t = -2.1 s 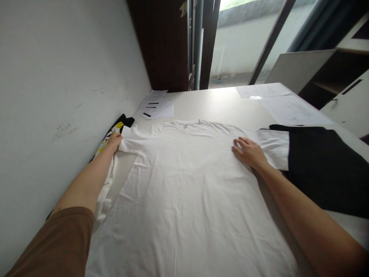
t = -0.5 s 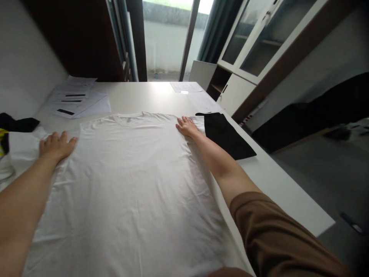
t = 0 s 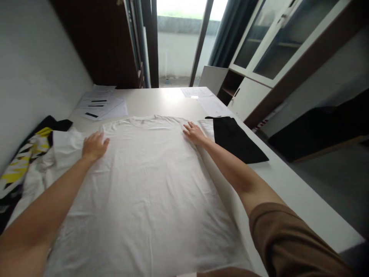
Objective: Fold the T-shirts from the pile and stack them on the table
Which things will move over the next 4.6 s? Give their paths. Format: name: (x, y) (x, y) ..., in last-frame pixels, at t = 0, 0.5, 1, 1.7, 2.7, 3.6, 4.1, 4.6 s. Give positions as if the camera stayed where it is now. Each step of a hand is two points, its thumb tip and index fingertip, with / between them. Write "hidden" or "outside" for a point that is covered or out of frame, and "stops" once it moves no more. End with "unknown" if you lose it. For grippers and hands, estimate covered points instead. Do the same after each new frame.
white T-shirt: (147, 175) (148, 181) (147, 182) (149, 193) (142, 196) (150, 190) (151, 187) (150, 186)
left hand: (106, 141)/(102, 136) (114, 177)/(111, 164) (123, 215)/(122, 194) (129, 254)/(129, 225) (90, 238)/(88, 216) (145, 226)/(148, 205) outside/(248, 256) (239, 247)/(238, 240)
right hand: (182, 131)/(183, 126) (174, 159)/(174, 148) (166, 189)/(164, 171) (197, 237)/(192, 210) (201, 240)/(194, 215) (221, 152)/(216, 150) (209, 134)/(213, 133) (205, 127)/(205, 128)

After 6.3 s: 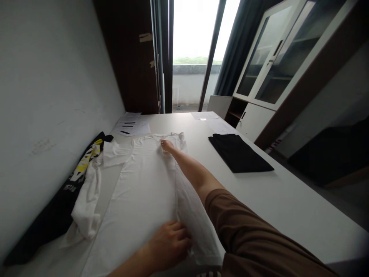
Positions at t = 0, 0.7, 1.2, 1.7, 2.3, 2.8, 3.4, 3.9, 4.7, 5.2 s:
white T-shirt: (151, 189) (151, 184) (151, 184) (152, 184) (156, 179) (157, 180) (158, 183) (155, 189) (151, 192) (154, 189)
left hand: (189, 253)/(188, 249) (182, 235)/(185, 235) (192, 245)/(190, 245) (189, 237)/(194, 231) (186, 227)/(192, 213) (190, 242)/(194, 212) (198, 260)/(207, 245) (105, 238)/(107, 222) (102, 236)/(96, 235) (116, 238)/(115, 244)
right hand: (161, 145)/(160, 145) (159, 140)/(158, 140) (157, 142)/(156, 144) (159, 140)/(157, 141) (173, 140)/(174, 135) (170, 153)/(170, 147) (170, 157)/(170, 150) (161, 154)/(163, 149) (105, 156)/(108, 154) unknown

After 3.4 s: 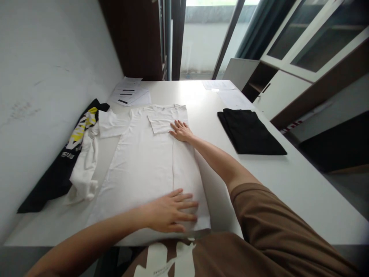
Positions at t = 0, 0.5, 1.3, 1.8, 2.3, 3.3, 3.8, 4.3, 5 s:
white T-shirt: (155, 158) (152, 163) (147, 165) (149, 164) (168, 160) (168, 153) (167, 156) (168, 161) (168, 163)
left hand: (185, 230)/(197, 219) (102, 201)/(103, 189) (99, 200)/(94, 198) (111, 204)/(109, 208) (161, 217)/(168, 200) (170, 188)/(175, 173) (174, 193)/(182, 190) (143, 184)/(158, 181) (134, 213)/(151, 210)
right hand: (170, 132)/(171, 124) (160, 128)/(163, 122) (100, 127)/(104, 124) unknown

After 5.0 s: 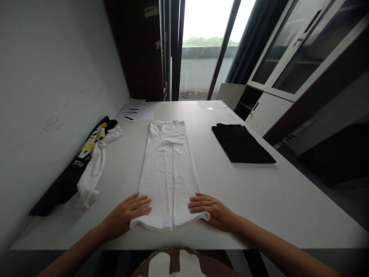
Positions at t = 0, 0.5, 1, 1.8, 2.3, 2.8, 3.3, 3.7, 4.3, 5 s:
white T-shirt: (168, 168) (168, 183) (169, 189) (167, 165) (167, 165) (167, 167) (167, 166) (167, 166) (169, 167) (173, 168)
left hand: (137, 214)/(152, 211) (134, 244)/(145, 240) (135, 159)/(148, 166) (148, 136)/(151, 141) (148, 139)/(146, 140) (169, 156)/(170, 148) (151, 149)/(144, 139) (151, 152)/(150, 145) (162, 150)/(161, 137) (158, 144)/(160, 139)
right hand: (201, 220)/(189, 213) (213, 234)/(204, 237) (200, 155)/(190, 164) (182, 136)/(182, 140) (185, 137)/(187, 138) (182, 147)/(184, 140) (184, 148)/(181, 147) (184, 154)/(179, 150) (180, 151)/(175, 146) (174, 153)/(176, 155)

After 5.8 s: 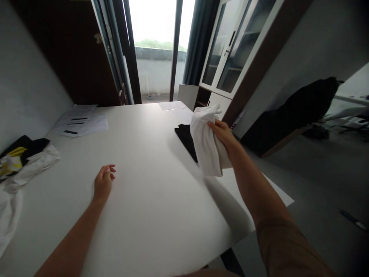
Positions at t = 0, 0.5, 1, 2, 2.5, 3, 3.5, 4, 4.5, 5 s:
white T-shirt: (189, 151) (209, 137) (200, 141) (202, 143) stops
left hand: (109, 170)/(115, 167) (114, 168)/(117, 166) (117, 168)/(119, 166) (121, 168)/(120, 166) (121, 169)/(121, 166) (122, 169)/(122, 166) (123, 169)/(124, 167) (122, 170)/(126, 170) (122, 171)/(126, 172) (119, 171)/(123, 172)

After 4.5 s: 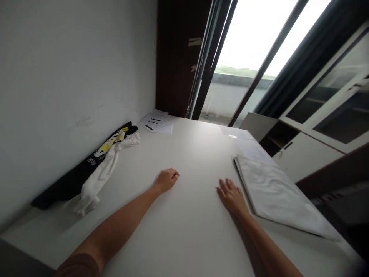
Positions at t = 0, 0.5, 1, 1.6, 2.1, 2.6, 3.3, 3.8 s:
crumpled white T-shirt: (105, 169) (105, 169) (105, 169) (105, 169) (105, 169) (100, 171) (114, 168) (184, 179)
left hand: (177, 176)/(179, 178) (175, 174)/(177, 177) (175, 178)/(177, 177) (178, 177)/(179, 168) (175, 176)/(178, 169) (106, 159)/(101, 154) (140, 167)/(138, 162) (175, 196)/(178, 187)
right hand: (219, 189)/(221, 181) (201, 173)/(203, 167) (191, 180)/(189, 172) (191, 181)/(190, 172) (193, 180)/(191, 172) (193, 179)/(190, 172) (192, 178)/(190, 172) (205, 171)/(204, 167)

